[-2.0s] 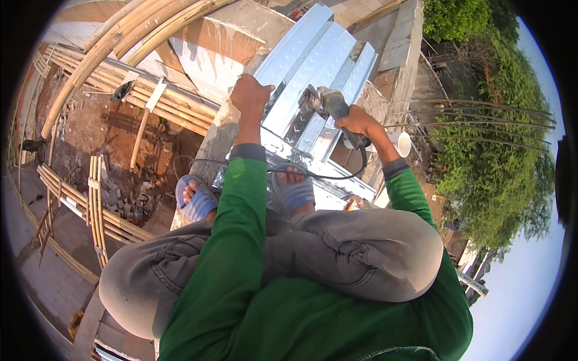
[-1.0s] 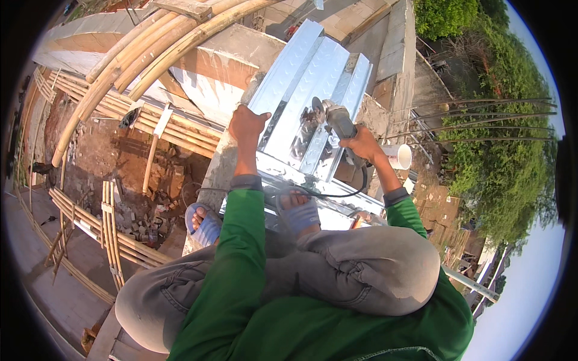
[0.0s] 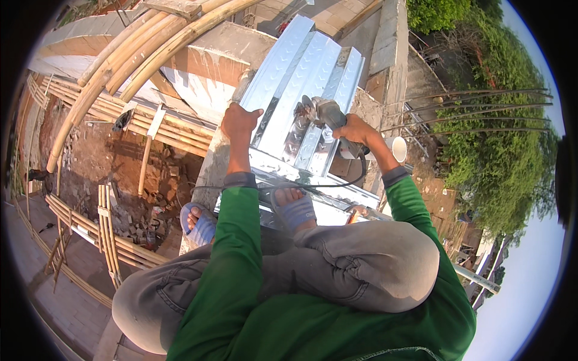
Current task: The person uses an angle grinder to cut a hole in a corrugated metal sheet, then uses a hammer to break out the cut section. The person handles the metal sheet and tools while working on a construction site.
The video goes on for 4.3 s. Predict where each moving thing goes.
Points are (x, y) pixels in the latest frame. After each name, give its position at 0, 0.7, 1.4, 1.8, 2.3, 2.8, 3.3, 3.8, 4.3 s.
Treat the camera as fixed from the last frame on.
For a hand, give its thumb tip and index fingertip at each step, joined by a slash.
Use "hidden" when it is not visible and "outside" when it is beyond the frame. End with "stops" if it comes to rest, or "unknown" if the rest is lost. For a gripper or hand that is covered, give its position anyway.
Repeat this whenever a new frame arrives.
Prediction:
grey angle grinder: (332, 116) (333, 117) (334, 117) (330, 124) (328, 122) (330, 122) (331, 121) (335, 121) (352, 105)
left hand: (262, 112)/(238, 114) (263, 112)/(241, 115) (264, 113)/(243, 116) (263, 113)/(241, 116) (264, 114)/(242, 117) (264, 113)/(243, 117) (264, 114)/(244, 118) (265, 114)/(241, 117) (318, 120)/(314, 136)
right hand: (336, 135)/(344, 130) (334, 136)/(345, 132) (337, 137)/(346, 133) (333, 144)/(342, 138) (331, 143)/(340, 134) (333, 143)/(341, 133) (333, 142)/(342, 133) (336, 142)/(346, 134) (342, 121)/(341, 121)

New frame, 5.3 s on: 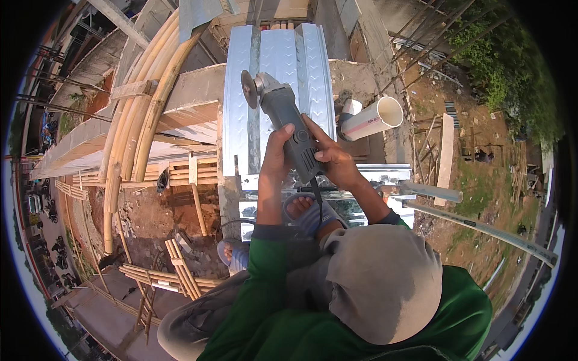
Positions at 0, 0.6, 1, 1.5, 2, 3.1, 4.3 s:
grey angle grinder: (285, 117) (280, 112) (251, 93) (128, 216) (260, 340) hidden hidden
corrugated metal sheet with hole: (275, 72) (275, 72) (275, 72) (275, 72) (275, 72) (275, 72) (281, 84)
left hand: (287, 125)/(302, 125) (288, 115)/(300, 121) (264, 93)/(273, 96) (152, 224)/(153, 223) (263, 327)/(267, 328) (257, 315)/(263, 314) (159, 111)/(159, 119)
right hand: (318, 157)/(302, 120) (315, 166)/(305, 128) (292, 148)/(284, 113) (273, 147)/(265, 133) (222, 125)/(218, 116) (278, 122)/(276, 114) (289, 102)/(292, 94)

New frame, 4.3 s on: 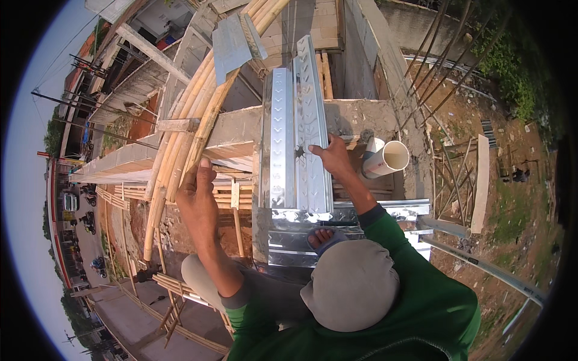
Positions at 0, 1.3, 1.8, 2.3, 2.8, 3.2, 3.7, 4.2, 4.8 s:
corrugated metal sheet with hole: (300, 134) (323, 131) (328, 139) (338, 144) (351, 158) (345, 160) (359, 160) stops
left hand: (197, 165)/(199, 166) (300, 191)/(300, 183) (308, 192)/(309, 191) (325, 198)/(327, 194) (338, 216)/(337, 210) (340, 220)/(338, 215) (341, 242)/(340, 249) (220, 164)/(224, 169) (233, 168)/(231, 172)
right hand: (310, 148)/(313, 139) (400, 210)/(395, 210) (390, 201)/(386, 209) (403, 204)/(396, 209) (415, 208)/(410, 214) (414, 208)/(407, 209) (417, 207)/(411, 209) (416, 207)/(409, 205) (413, 210)/(409, 207)

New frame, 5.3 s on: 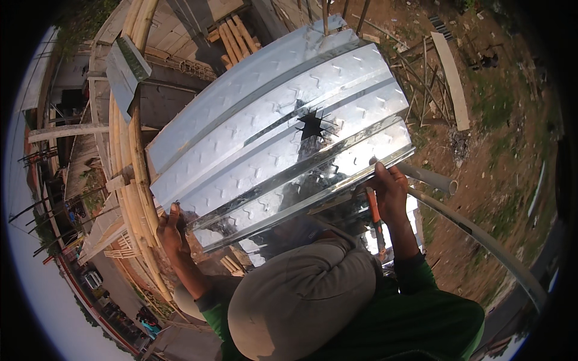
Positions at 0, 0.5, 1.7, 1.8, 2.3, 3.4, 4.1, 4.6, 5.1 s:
corrugated metal sheet with hole: (284, 135) (278, 136) (281, 139) (282, 138) (281, 136) (182, 108) (143, 196) (204, 156) (208, 152)
left hand: (173, 206)/(173, 211) (170, 199)/(170, 197) (169, 203)/(169, 201) (169, 204)/(169, 202) (166, 202)/(170, 202) (167, 210)/(175, 201) (135, 247)/(150, 222) (229, 199)/(231, 201) (219, 199)/(229, 202)
right hand: (379, 165)/(372, 162) (378, 164)/(371, 165) (377, 168)/(369, 166) (377, 168)/(369, 167) (376, 167)/(369, 164) (347, 145)/(341, 122) (167, 214)/(152, 223) (253, 211)/(240, 212) (290, 220)/(287, 216)

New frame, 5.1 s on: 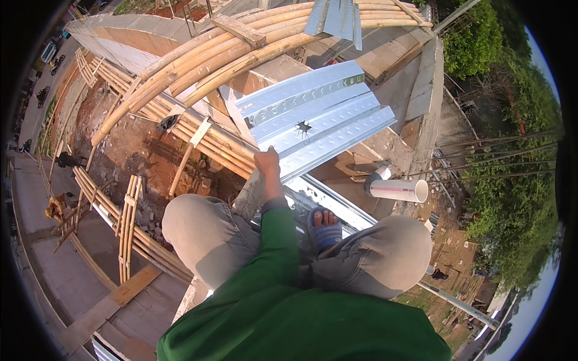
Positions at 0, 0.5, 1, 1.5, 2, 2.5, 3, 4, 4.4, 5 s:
orange-handled claw hammer: hidden hidden (352, 142) (320, 129) (316, 140) (316, 141) (326, 129) (329, 132) (333, 110) (328, 116)
left hand: (271, 146)/(267, 156) (268, 142)/(265, 151) (265, 141)/(262, 154) (261, 144)/(255, 156) (259, 144)/(256, 159) (260, 144)/(257, 158) (261, 147)/(260, 160) (271, 144)/(266, 159) (270, 147)/(269, 154) (272, 151)/(272, 154)
right hand: (319, 217)/(316, 212) (388, 225)/(384, 222) (357, 168)/(354, 170) (325, 154)/(331, 161) (323, 154)/(333, 161) (326, 152)/(337, 155) (340, 138)/(350, 141) (346, 140)/(358, 137) (346, 125)/(355, 124) (347, 130)/(357, 125)

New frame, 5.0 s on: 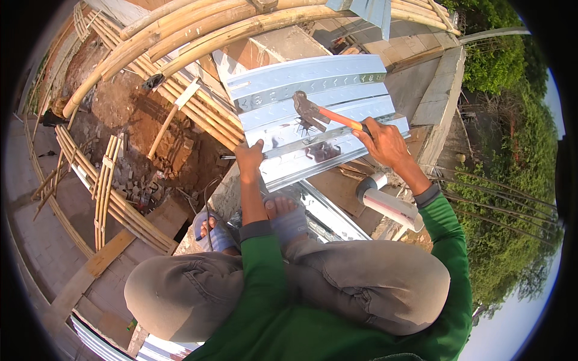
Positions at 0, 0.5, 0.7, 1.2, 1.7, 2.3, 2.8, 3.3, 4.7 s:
orange-handled claw hammer: (340, 119) (352, 102) (331, 130) (333, 137) (319, 146) (335, 137) (336, 140) (340, 134) (362, 171)
left hand: (261, 139)/(261, 141) (256, 135)/(258, 139) (256, 134)/(255, 140) (255, 138)/(251, 144) (259, 136)/(254, 139) (267, 136)/(265, 145) (267, 139)/(261, 145) (268, 135)/(262, 143) (255, 109)/(236, 113)
right hand: (355, 134)/(368, 131) (362, 122)/(372, 132) (337, 147)/(340, 161) (335, 147)/(326, 159) (320, 156)/(314, 171) (338, 151)/(335, 165) (343, 158)/(343, 174) (347, 147)/(357, 163) (338, 162)/(341, 169)

